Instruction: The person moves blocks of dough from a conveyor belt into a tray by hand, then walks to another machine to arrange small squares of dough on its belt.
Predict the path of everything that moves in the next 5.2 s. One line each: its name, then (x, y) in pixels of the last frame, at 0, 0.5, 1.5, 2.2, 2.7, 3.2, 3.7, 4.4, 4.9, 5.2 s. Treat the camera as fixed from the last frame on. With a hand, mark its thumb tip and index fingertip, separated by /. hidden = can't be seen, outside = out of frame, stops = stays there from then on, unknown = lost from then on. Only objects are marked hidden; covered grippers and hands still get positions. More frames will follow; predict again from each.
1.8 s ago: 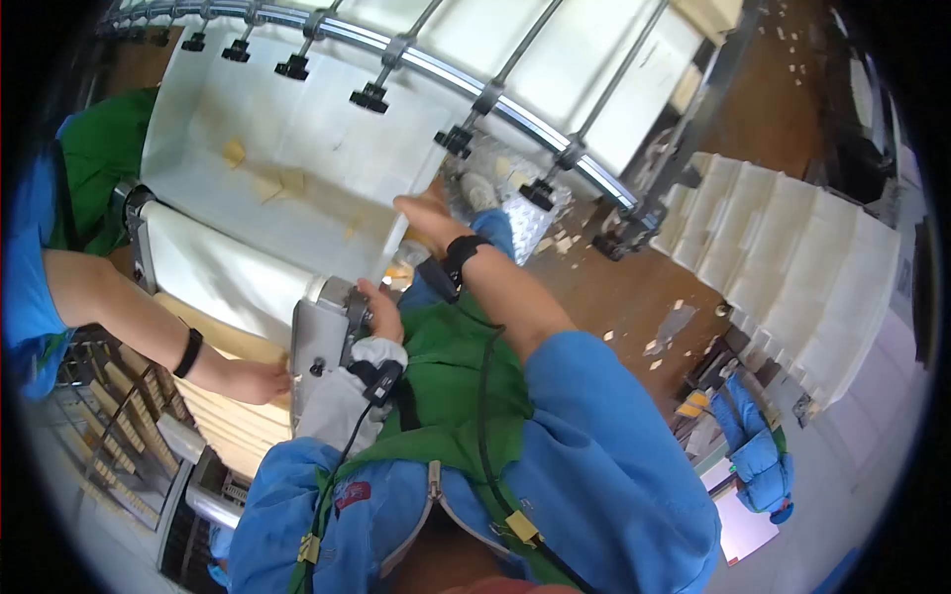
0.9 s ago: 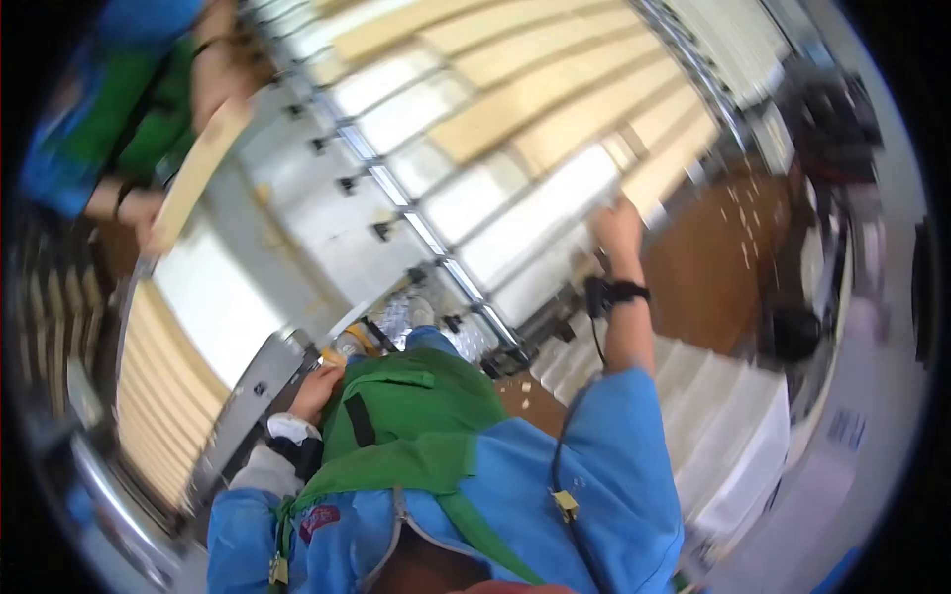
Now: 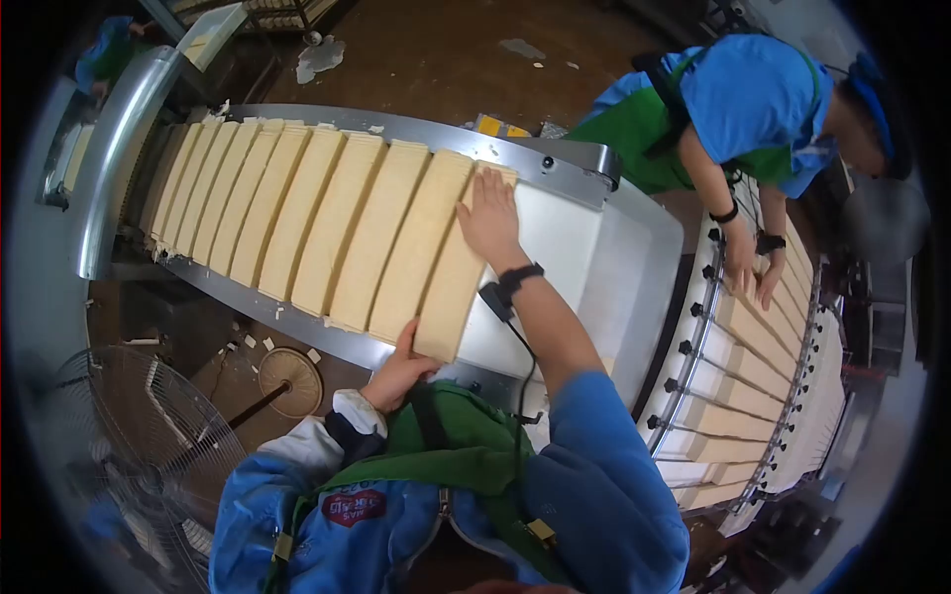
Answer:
long block of dough squares: (459, 270) (496, 278) (683, 484) (688, 479) (697, 481) (706, 484) (723, 475) stops
long block of dough squares: (379, 235) (379, 235) (379, 235) (379, 235) (379, 235) (379, 235) (379, 235) (452, 270) (473, 279) (518, 306)
left hand: (438, 365)/(417, 320) (471, 358)/(450, 303) (647, 500)/(664, 469) (660, 486)/(667, 462) (665, 481)/(670, 468) (670, 473)/(670, 470) (599, 400)/(597, 391) (444, 366)/(416, 321) (459, 355)/(433, 310) (468, 354)/(465, 308)
right hand: (459, 203)/(480, 174) (514, 211)/(539, 195) (689, 492)/(707, 473) (718, 475)/(722, 473) (725, 480)/(728, 478) (717, 483)/(720, 481) (669, 470)/(681, 464) (461, 206)/(478, 174) (489, 206)/(518, 185) (566, 319)/(595, 260)

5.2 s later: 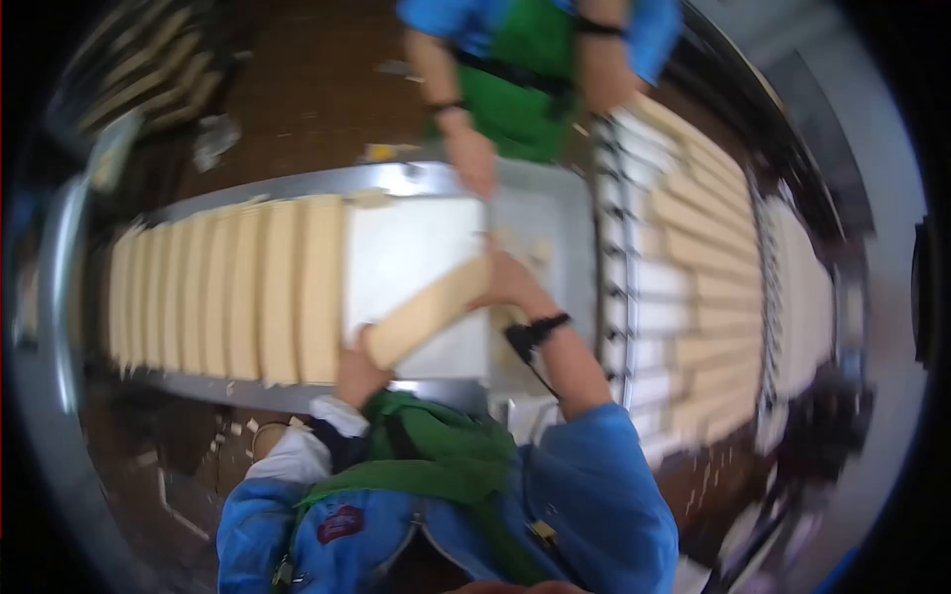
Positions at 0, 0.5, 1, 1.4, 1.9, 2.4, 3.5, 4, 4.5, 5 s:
long block of dough squares: (428, 312) (623, 314) (664, 316) (672, 314) (704, 321) stops
long block of dough squares: (279, 291) (279, 291) (279, 291) (279, 291) (279, 291) (279, 291) (346, 305) (413, 301) (485, 316) (664, 276)
small stack of dough squares: hidden hidden hidden (648, 312) (682, 351) (671, 347) hidden hidden hidden hidden
left hand: (392, 370)/(375, 330) (581, 336)/(583, 297) (656, 319)/(640, 283) (630, 310)/(625, 282) (551, 316)/(545, 282) (553, 357)/(554, 341) (346, 387)/(318, 355) (378, 373)/(353, 329) (439, 352)/(423, 313) (647, 291)/(641, 251)
right hand: (467, 308)/(479, 243) (659, 330)/(673, 298) (680, 328)/(697, 315) (652, 326)/(667, 319) (673, 360)/(696, 343) (656, 351)/(691, 351) (315, 248)/(323, 212) (433, 246)/(467, 226) (550, 307)/(545, 283) (686, 284)/(686, 265)

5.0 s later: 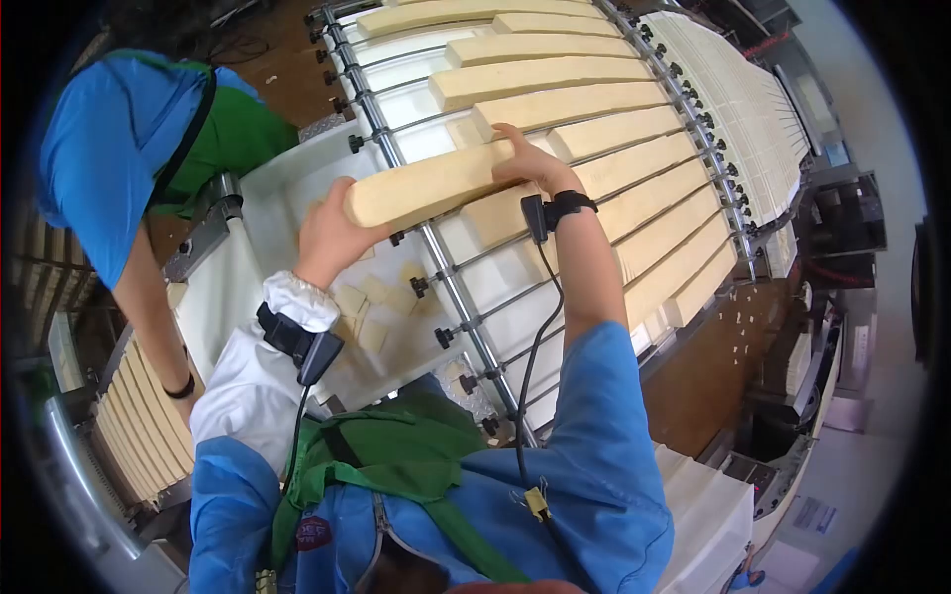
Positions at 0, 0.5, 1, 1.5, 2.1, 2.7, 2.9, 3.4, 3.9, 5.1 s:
long block of dough squares: (431, 183) (489, 161) (500, 164) (520, 163) (505, 169) stops
small dough square: hidden (410, 175) (354, 247) hidden hidden hidden hidden hidden hidden hidden
left hand: (386, 228)/(354, 184) (422, 182)/(398, 155) (364, 272)/(345, 226) (282, 397)/(282, 384) (269, 413)/(270, 400) (271, 417)/(275, 404) (265, 422)/(267, 408) (244, 399)/(220, 369) (185, 431)/(152, 421) (312, 439)/(304, 401)
right hand: (489, 167)/(491, 139) (439, 193)/(449, 164) (412, 205)/(405, 188) (413, 210)/(403, 186) (406, 349)/(415, 322) (444, 357)/(477, 329) (460, 347)/(468, 343) (364, 358)/(368, 312) (528, 328)/(594, 309) (437, 341)/(467, 304)

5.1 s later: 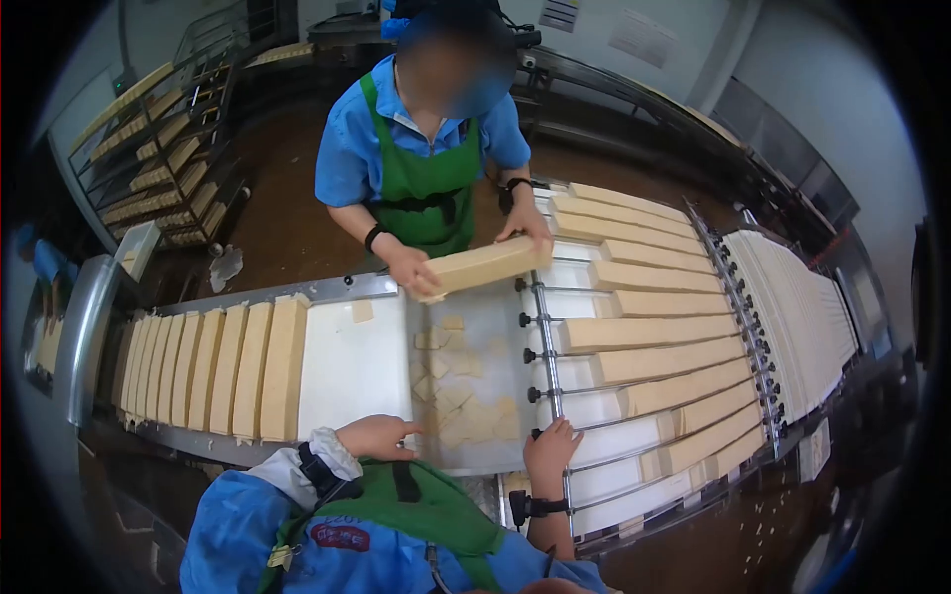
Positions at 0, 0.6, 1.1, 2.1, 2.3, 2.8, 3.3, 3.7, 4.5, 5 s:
long block of dough squares: (284, 368) (284, 368) (284, 368) (307, 372) (340, 373) (448, 399) (614, 437) (627, 439) (659, 426) (664, 426)
small dough square: hidden hidden hidden hidden hidden hidden hidden hidden (593, 441) (553, 427)
left hand: (416, 458)/(418, 432) (418, 449)/(419, 418) (318, 454)/(288, 429) (314, 434)/(301, 408) (319, 427)/(304, 389) (386, 420)/(384, 382) (563, 471)/(561, 430) (574, 454)/(563, 429) (597, 442)/(584, 433) (554, 433)/(546, 414)
right hand: (531, 438)/(564, 417) (529, 434)/(563, 412) (323, 369)/(323, 341) (315, 319)/(332, 302) (369, 340)/(403, 323) (496, 410)/(499, 385) (637, 437)/(649, 412) (658, 404)/(674, 418) (603, 436)/(624, 421) (587, 445)/(625, 420)

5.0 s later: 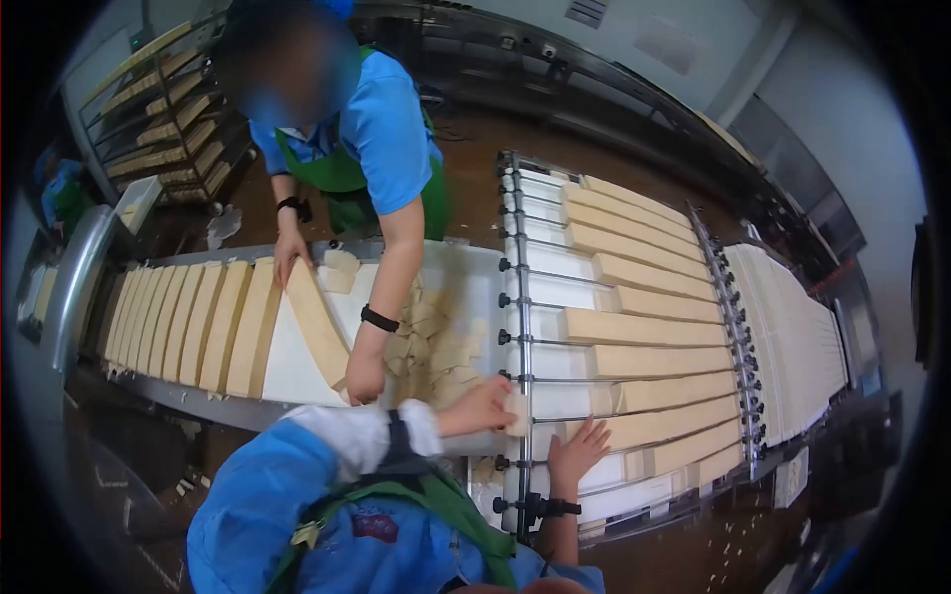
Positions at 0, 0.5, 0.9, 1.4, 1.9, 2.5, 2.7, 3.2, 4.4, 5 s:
long block of dough squares: (253, 327) (253, 327) (275, 337) (283, 352) (328, 360) (483, 450) (535, 482) (554, 482) (636, 465) (636, 465)
left hand: (515, 419)/(511, 399) (307, 395)/(305, 380) (258, 405)/(237, 379) (245, 391)/(242, 371) (266, 388)/(260, 349) (413, 461)/(433, 420) (488, 506)/(503, 473) (523, 508)/(532, 478) (487, 449)/(502, 417) (239, 404)/(221, 391)
right hand: (553, 438)/(595, 417) (514, 316)/(559, 271) (261, 300)/(264, 275) (255, 285)/(266, 263) (337, 333)/(364, 305) (543, 463)/(561, 437) (595, 496)/(605, 461) (616, 449)/(627, 465) (543, 472)/(566, 441) (244, 322)/(245, 294)

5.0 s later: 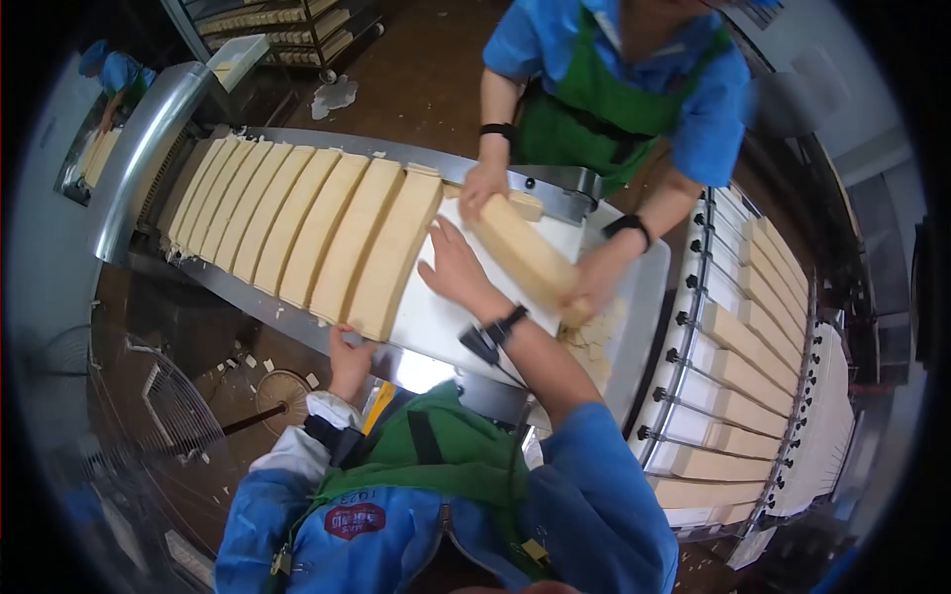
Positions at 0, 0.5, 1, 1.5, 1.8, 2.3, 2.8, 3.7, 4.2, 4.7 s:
long block of dough squares: (394, 255) (386, 250) (466, 290) (562, 357) (691, 508) (687, 531) (689, 526) (721, 526) (668, 495) (668, 495)
small dough square: hidden hidden hidden hidden hidden hidden hidden (679, 523) (681, 482) hidden
left hand: (371, 345)/(348, 324) (378, 326)/(362, 304) (414, 340)/(409, 296) (478, 346)/(489, 312) (625, 507)/(655, 476) (638, 545)/(655, 517) (652, 530)/(669, 511) (676, 521)/(679, 518) (672, 484)/(679, 477) (496, 374)/(483, 341)
right hand: (422, 262)/(430, 225) (396, 199)/(420, 175) (514, 262)/(549, 262) (587, 379)/(608, 353) (684, 519)/(710, 503) (690, 528)/(707, 512) (722, 515)/(723, 514) (712, 534)/(712, 535) (679, 515)/(691, 514) (657, 423)/(673, 408)

